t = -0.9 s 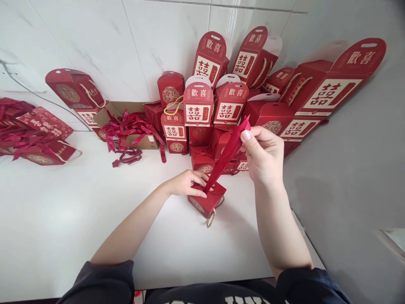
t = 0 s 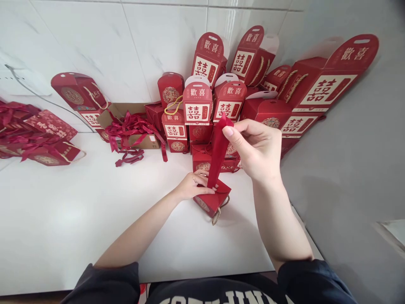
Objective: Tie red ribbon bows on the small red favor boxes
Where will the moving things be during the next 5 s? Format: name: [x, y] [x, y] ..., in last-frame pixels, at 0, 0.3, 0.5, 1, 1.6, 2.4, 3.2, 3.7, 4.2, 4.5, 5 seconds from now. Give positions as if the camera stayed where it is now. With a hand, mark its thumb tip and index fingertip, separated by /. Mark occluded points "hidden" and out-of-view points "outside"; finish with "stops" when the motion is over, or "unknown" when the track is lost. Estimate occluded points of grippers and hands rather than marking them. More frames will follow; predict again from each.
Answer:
red satin ribbon: [218, 152] [221, 152] [212, 154] [202, 164] [202, 173] [197, 194] [183, 202] [188, 200] [195, 194] [200, 190] [193, 197]
left hand: [217, 193]/[217, 191] [212, 195]/[213, 192] [207, 192]/[208, 189] [208, 194]/[208, 192] [207, 194]/[209, 191] [208, 186]/[209, 193] [208, 196]/[209, 193] [209, 195]/[207, 196] [210, 195]/[204, 199] [209, 194]/[204, 198] [208, 196]/[210, 196]
right hand: [224, 128]/[225, 141] [230, 127]/[231, 140] [225, 129]/[226, 142] [210, 160]/[207, 171] [209, 186]/[205, 182] [189, 212]/[188, 219] [197, 186]/[201, 184] [203, 182]/[204, 189] [215, 185]/[220, 179] [224, 180]/[219, 174] [202, 187]/[205, 192]

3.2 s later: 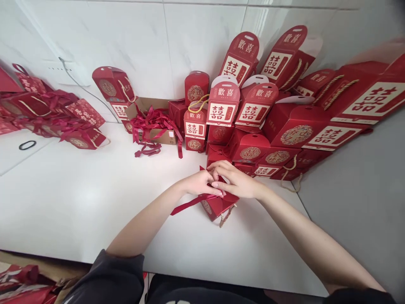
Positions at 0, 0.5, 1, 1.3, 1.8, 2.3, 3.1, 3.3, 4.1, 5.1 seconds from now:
red satin ribbon: [197, 199] [203, 198] [211, 193] [216, 190] [207, 196] [215, 193] [224, 203] [223, 203] [219, 206] [219, 195]
left hand: [224, 197]/[224, 195] [224, 196]/[222, 197] [225, 196]/[219, 199] [224, 196]/[219, 199] [223, 197]/[225, 197] [220, 194]/[222, 193] [218, 189]/[219, 192] [216, 190]/[220, 190] [215, 191]/[216, 193] [216, 192]/[214, 194]
right hand: [214, 185]/[217, 184] [219, 182]/[219, 190] [233, 187]/[238, 182] [242, 183]/[236, 177] [218, 187]/[220, 192] [231, 205]/[231, 205] [225, 189]/[219, 188] [222, 190]/[218, 190] [230, 190]/[225, 184] [240, 185]/[233, 180]

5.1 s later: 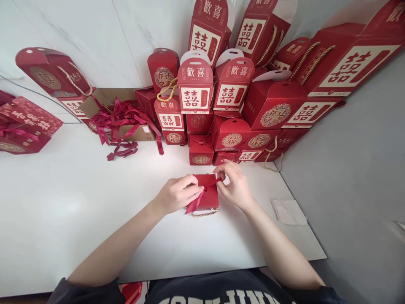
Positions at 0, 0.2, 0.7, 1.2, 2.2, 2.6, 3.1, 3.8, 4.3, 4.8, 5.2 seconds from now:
small red favor box with rope handles: [204, 194] [203, 194] [203, 195] [203, 195] [199, 197] [198, 196] [198, 198] [196, 200] [196, 201] [198, 198] [197, 198]
red satin ribbon: [202, 192] [209, 185] [213, 189] [204, 189] [199, 193] [198, 193] [198, 192] [195, 196] [190, 198] [195, 191] [192, 194]
left hand: [199, 189]/[198, 192] [198, 189]/[199, 191] [198, 190]/[202, 193] [197, 190]/[199, 182] [185, 197]/[176, 200] [181, 198]/[175, 201] [189, 201]/[186, 205] [198, 194]/[199, 187] [199, 192]/[199, 192] [199, 188]/[191, 188] [197, 186]/[191, 188]
right hand: [224, 177]/[216, 173] [238, 171]/[231, 163] [218, 170]/[218, 178] [217, 188]/[218, 181] [217, 191]/[224, 199] [217, 188]/[223, 196] [215, 187]/[219, 195] [211, 196]/[204, 195] [201, 191]/[195, 187] [204, 184]/[202, 184] [204, 191]/[201, 195]

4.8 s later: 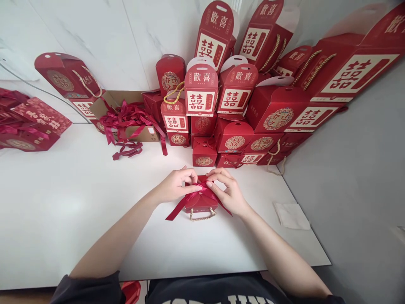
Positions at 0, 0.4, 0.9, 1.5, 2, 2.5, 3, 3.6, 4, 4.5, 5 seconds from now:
red satin ribbon: [198, 191] [196, 193] [198, 192] [207, 192] [206, 194] [203, 192] [205, 189] [200, 192] stops
left hand: [203, 188]/[194, 188] [201, 186]/[194, 187] [199, 193]/[200, 190] [198, 187]/[202, 191] [201, 190]/[195, 191] [192, 191]/[186, 195] [192, 197]/[201, 199] [188, 193]/[192, 197] [184, 194]/[189, 198] [187, 192]/[191, 192] [196, 190]/[192, 196]
right hand: [207, 184]/[205, 184] [207, 190]/[204, 195] [209, 190]/[206, 193] [206, 186]/[201, 188] [205, 189]/[202, 189] [215, 186]/[217, 190] [216, 183]/[213, 183] [211, 193]/[223, 198] [209, 195]/[215, 191] [208, 189]/[208, 194] [211, 186]/[212, 194]

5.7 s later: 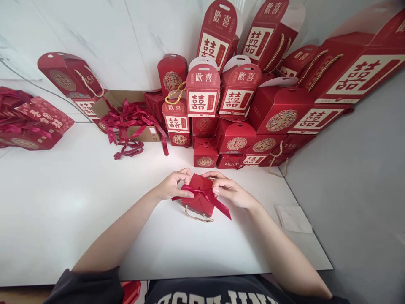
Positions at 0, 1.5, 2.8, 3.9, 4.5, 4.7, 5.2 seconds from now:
red satin ribbon: [200, 192] [196, 200] [190, 192] [198, 200] stops
left hand: [196, 197]/[183, 190] [185, 215]/[178, 203] [194, 192]/[178, 195] [202, 201]/[182, 194] [204, 202]/[187, 197] stops
right hand: [213, 189]/[217, 198] [214, 202]/[217, 208] [188, 202]/[188, 207] [219, 219]/[224, 229] [227, 186]/[223, 188] [208, 193]/[211, 194] [205, 195]/[211, 204]

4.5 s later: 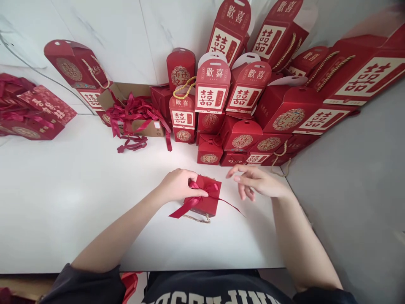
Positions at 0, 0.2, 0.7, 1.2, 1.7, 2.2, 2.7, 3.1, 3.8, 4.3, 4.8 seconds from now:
left hand: [209, 196]/[191, 191] [209, 196]/[191, 191] [207, 195]/[192, 192] [204, 200]/[190, 192] [205, 191]/[200, 194] [200, 192]/[196, 192] [197, 186]/[188, 192] [195, 198]/[182, 191] [197, 185]/[183, 192] [198, 186]/[183, 191] [199, 199]/[186, 191]
right hand: [232, 181]/[227, 184] [214, 187]/[215, 189] [211, 189]/[215, 199] [213, 192]/[215, 199] [213, 187]/[218, 197] [212, 184]/[217, 194] [213, 186]/[216, 197] [211, 189]/[216, 197] [219, 193]/[210, 191] [216, 185]/[224, 201] [234, 199]/[230, 200]

